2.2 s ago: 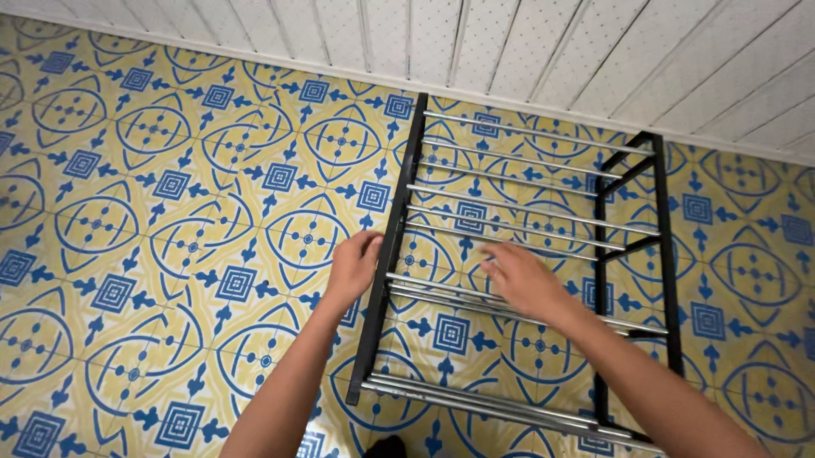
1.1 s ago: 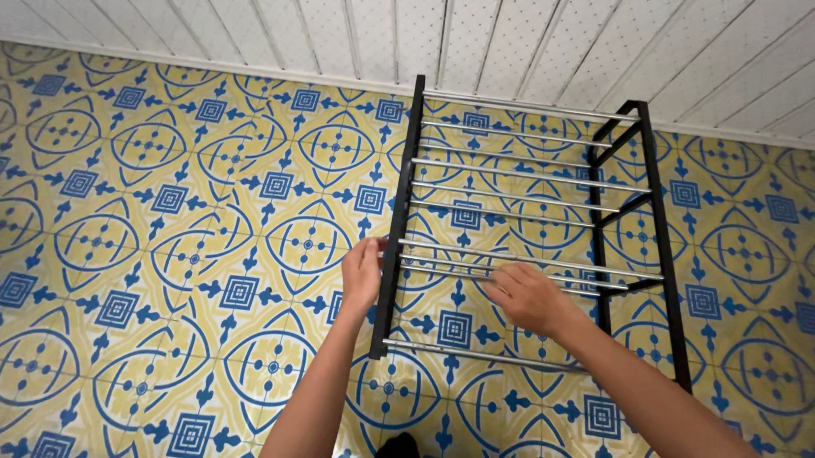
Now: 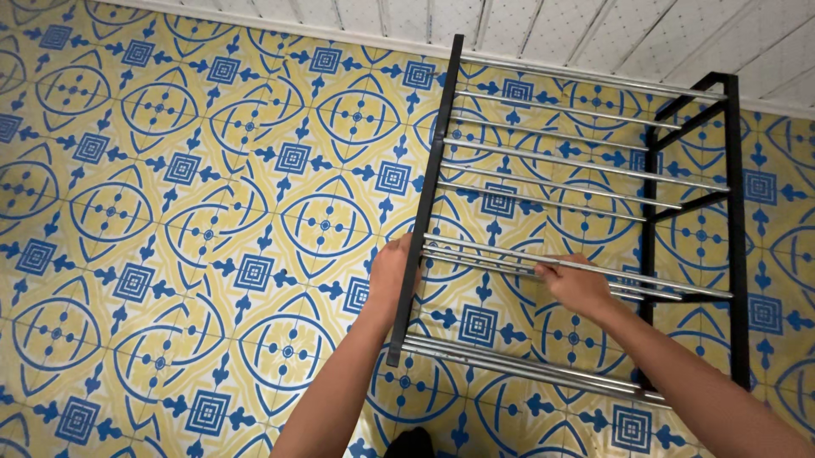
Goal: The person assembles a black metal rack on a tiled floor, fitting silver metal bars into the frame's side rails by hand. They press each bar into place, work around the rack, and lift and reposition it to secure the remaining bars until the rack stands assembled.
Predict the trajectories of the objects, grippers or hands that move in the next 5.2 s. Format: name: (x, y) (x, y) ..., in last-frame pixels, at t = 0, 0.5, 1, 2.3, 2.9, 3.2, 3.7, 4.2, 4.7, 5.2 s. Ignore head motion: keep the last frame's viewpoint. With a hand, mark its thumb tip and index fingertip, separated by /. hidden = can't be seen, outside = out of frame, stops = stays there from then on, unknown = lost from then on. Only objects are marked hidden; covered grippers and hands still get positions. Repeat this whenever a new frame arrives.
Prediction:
right hand: (538, 270)/(537, 271) (539, 270)/(537, 271) (530, 273)/(533, 266) (535, 275)/(531, 270) (537, 278)/(532, 272) (536, 274)/(529, 270) (521, 265)/(536, 284) (541, 273)/(529, 260) (532, 273)/(529, 270) (529, 267)/(533, 275)

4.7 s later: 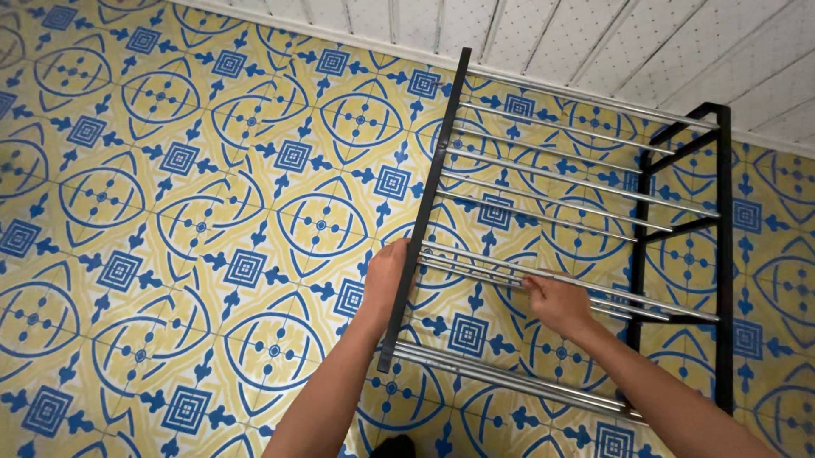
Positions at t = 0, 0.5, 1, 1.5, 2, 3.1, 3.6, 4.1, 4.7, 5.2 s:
black metal rack with silver bars: (544, 237) (544, 237) (548, 246) (546, 217) (547, 214) (542, 210) (542, 207) (538, 215) stops
left hand: (411, 261)/(412, 246) (413, 260)/(413, 246) (424, 272)/(407, 243) (421, 236)/(417, 209) (424, 227)/(417, 202) (398, 297)/(390, 284) stops
right hand: (527, 283)/(524, 280) (525, 278)/(528, 285) (505, 310)/(504, 287) (509, 298)/(514, 307) (502, 296)/(509, 298) (512, 327)/(506, 315) (508, 318)/(509, 317) (502, 321)/(501, 313) (500, 321)/(500, 320) (495, 318)/(499, 312)

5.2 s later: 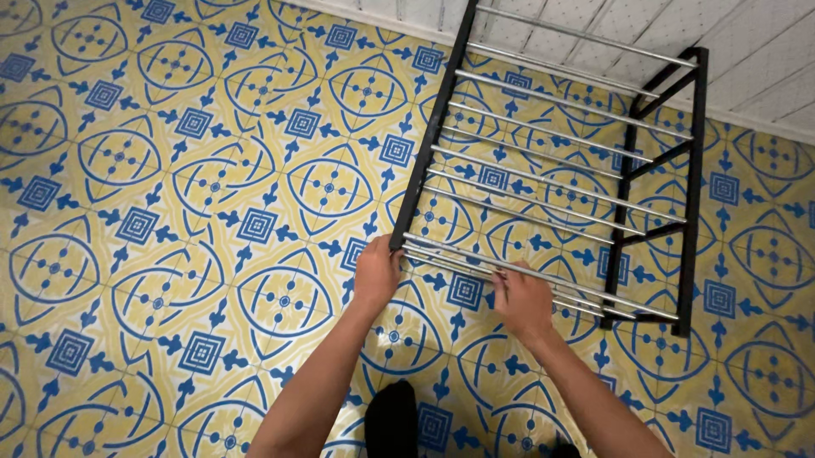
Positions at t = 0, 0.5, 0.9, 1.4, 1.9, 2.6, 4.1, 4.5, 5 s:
black metal rack with silver bars: (541, 170) (542, 169) (548, 164) (552, 164) (553, 166) (550, 163) (547, 177) (549, 177) (554, 189)
left hand: (400, 253)/(395, 241) (398, 259)/(392, 246) (400, 257)/(392, 246) (400, 261)/(392, 251) (398, 261)/(392, 252) (400, 261)/(392, 253) (394, 260)/(393, 249) (388, 231)/(388, 224) (405, 224)/(395, 212)
right hand: (494, 276)/(498, 271) (484, 291)/(491, 272) (497, 285)/(497, 280) (492, 284)/(493, 281) (490, 284)/(492, 289) (486, 282)/(489, 279) (428, 285)/(425, 274) (403, 199)/(426, 183) (424, 203)/(453, 183)

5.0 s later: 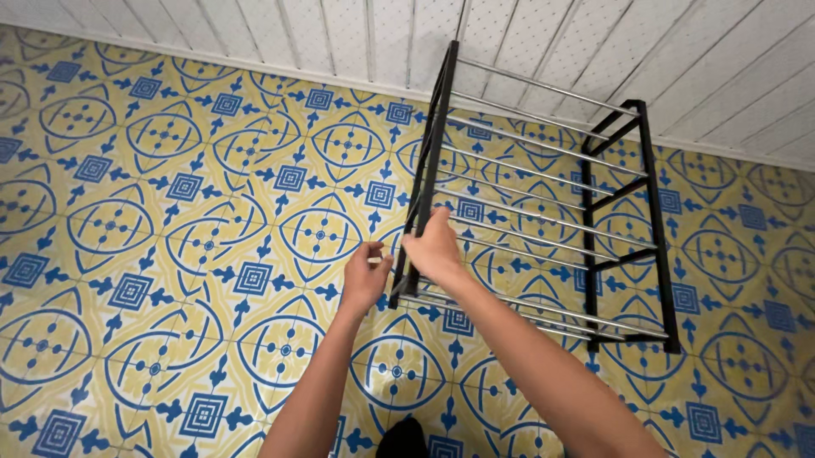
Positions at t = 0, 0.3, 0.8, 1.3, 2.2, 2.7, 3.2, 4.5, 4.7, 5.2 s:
black metal rack with silver bars: (520, 210) (544, 216) (522, 247) (513, 243) (503, 240) (496, 232) (508, 229) (503, 207) stops
left hand: (389, 256)/(378, 246) (406, 242)/(398, 233) (411, 216)/(404, 231) (540, 179)/(515, 172) (621, 299)/(612, 272) (542, 294)/(556, 263) (525, 318)/(520, 290) (522, 318)/(517, 311) (524, 318)/(518, 314) (519, 313)/(506, 314)
right hand: (406, 234)/(430, 214) (454, 219)/(481, 203) (536, 222)/(550, 203) (617, 267)/(607, 254) (659, 243)/(645, 226) (613, 283)/(634, 270) (623, 294)/(633, 272) (621, 296)/(602, 311) (622, 295)/(606, 313) (626, 296)/(610, 315)

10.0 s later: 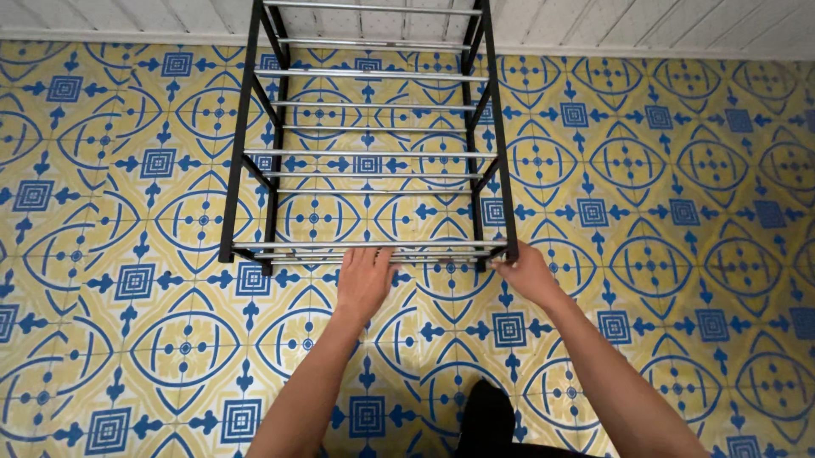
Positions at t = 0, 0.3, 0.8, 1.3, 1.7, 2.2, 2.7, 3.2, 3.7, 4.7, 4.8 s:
black metal rack with silver bars: (371, 134) (366, 136) (366, 136) (369, 136) (366, 130) (368, 135) (368, 138) (370, 140) (372, 155) (373, 148) (375, 148)
left hand: (396, 268)/(391, 251) (398, 261)/(390, 256) (401, 258)/(391, 259) (402, 258)/(396, 252) (399, 257)/(397, 255) (400, 258)/(395, 250) (402, 259)/(397, 261) (407, 262)/(398, 259) (411, 268)/(406, 254) (421, 252)/(408, 253) (419, 253)/(407, 254)
right hand: (494, 264)/(497, 249) (491, 261)/(496, 257) (491, 258)/(495, 257) (494, 259)/(497, 258) (492, 257)/(496, 252) (491, 257)/(496, 256) (488, 260)/(494, 251) (496, 262)/(490, 251) (509, 204)/(516, 191) (496, 199)/(509, 178) (497, 198)/(508, 178)

